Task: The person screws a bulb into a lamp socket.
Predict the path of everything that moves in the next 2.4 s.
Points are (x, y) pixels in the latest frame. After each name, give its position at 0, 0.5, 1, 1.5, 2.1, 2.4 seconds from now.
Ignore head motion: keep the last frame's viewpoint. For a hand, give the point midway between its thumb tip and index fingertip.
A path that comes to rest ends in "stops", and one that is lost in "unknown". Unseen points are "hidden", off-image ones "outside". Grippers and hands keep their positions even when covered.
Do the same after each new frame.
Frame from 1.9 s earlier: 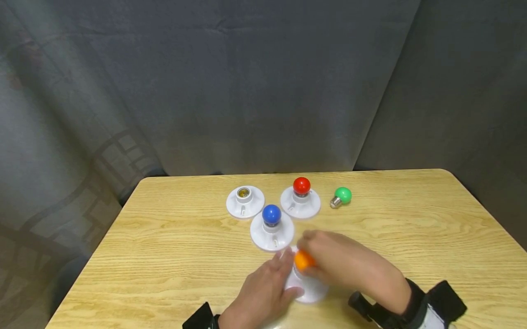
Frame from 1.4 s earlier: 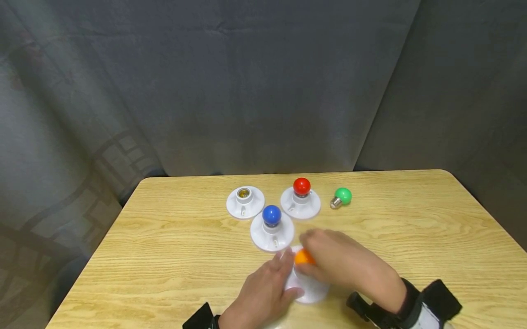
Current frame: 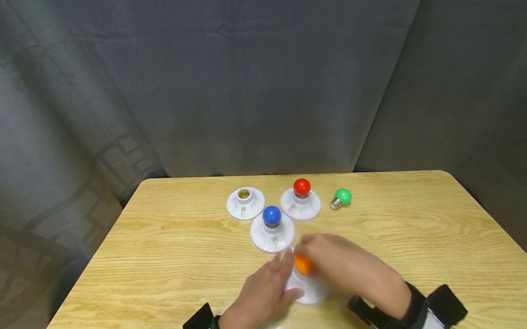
orange light bulb: (304, 264) (304, 263) (319, 259) (324, 246) (322, 232) (320, 230)
white lamp socket: (306, 282) (307, 282) (316, 277) (321, 264) (320, 249) (319, 246)
right hand: (308, 268) (312, 269) (325, 266) (332, 254) (328, 239) (326, 235)

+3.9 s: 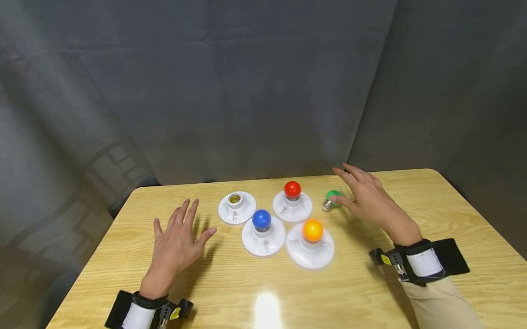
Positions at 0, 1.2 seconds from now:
left hand: (206, 215) (222, 210)

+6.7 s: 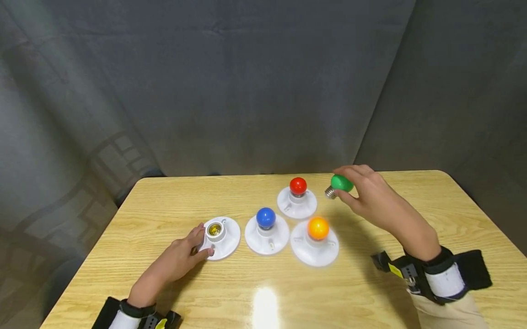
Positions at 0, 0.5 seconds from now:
white lamp socket: (217, 237) (221, 249)
left hand: (210, 241) (214, 252)

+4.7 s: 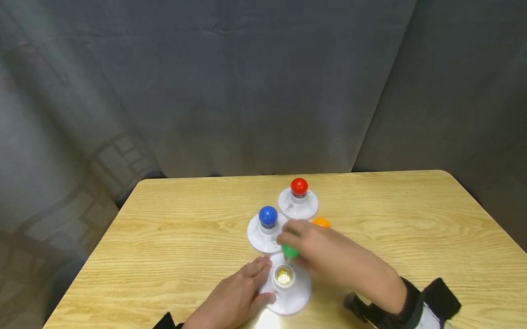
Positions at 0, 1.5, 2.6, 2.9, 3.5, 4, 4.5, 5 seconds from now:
green light bulb: (290, 250) (279, 273) (279, 271) (279, 269) (279, 270) (280, 275) stops
right hand: (287, 258) (277, 275) (276, 275) (275, 272) (275, 276) (281, 279) stops

